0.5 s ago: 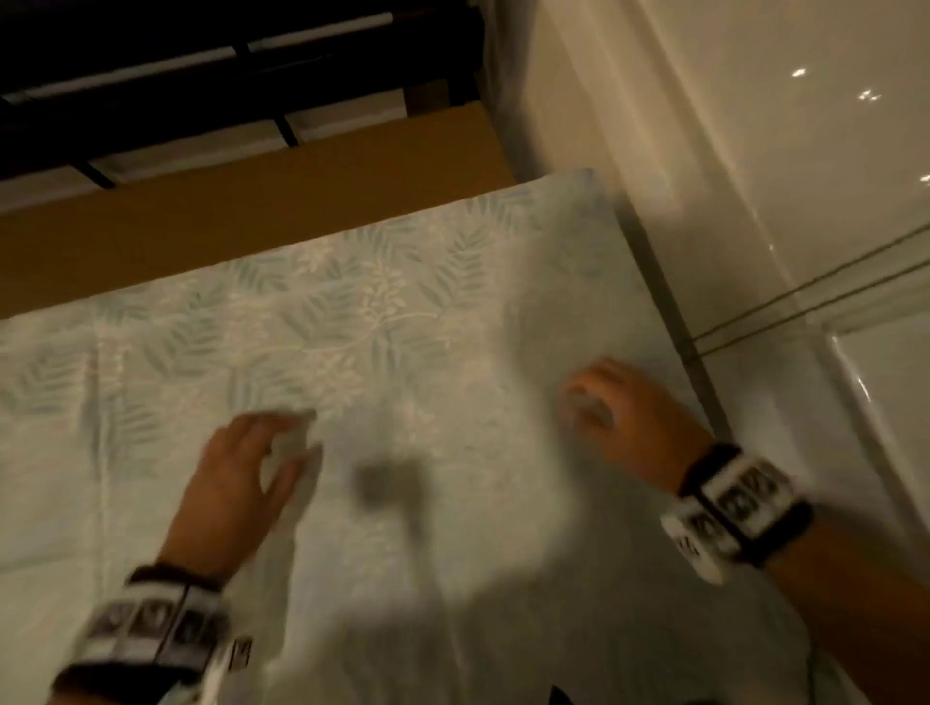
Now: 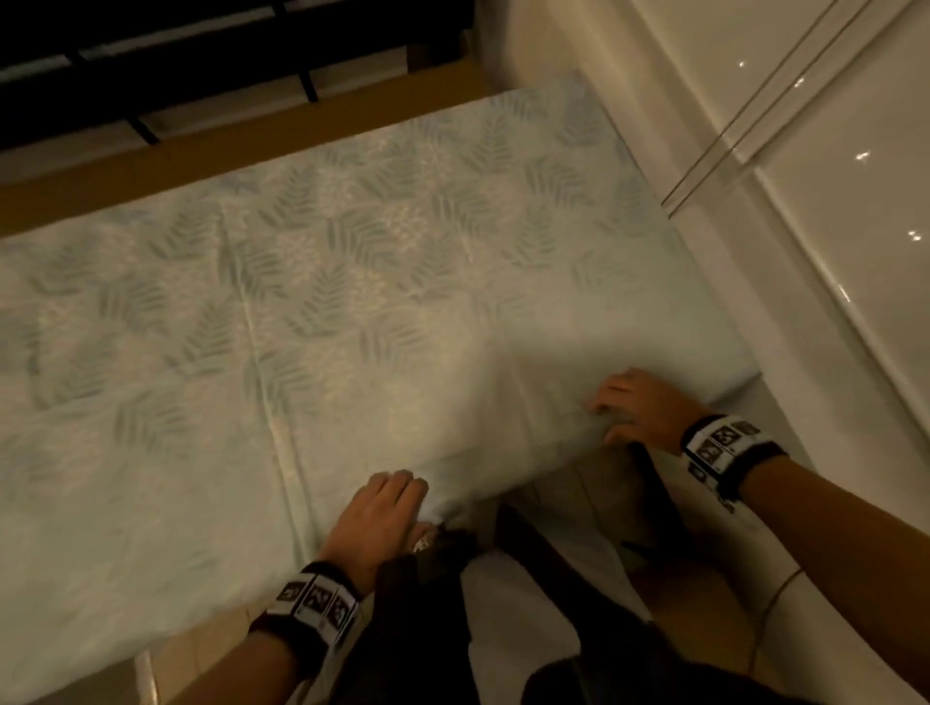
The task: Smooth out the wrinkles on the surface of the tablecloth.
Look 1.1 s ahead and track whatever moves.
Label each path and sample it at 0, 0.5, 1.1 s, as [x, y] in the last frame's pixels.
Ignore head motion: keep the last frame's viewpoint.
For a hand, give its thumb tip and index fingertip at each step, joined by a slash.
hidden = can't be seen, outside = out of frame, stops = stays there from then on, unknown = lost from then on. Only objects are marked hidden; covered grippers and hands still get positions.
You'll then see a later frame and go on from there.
pale blue leaf-patterned tablecloth: [312, 363] [325, 378] [293, 387]
left hand: [430, 529]/[424, 501] [439, 539]/[451, 521] [224, 623]/[221, 618]
right hand: [605, 442]/[598, 412] [627, 427]/[628, 428] [437, 519]/[432, 509]

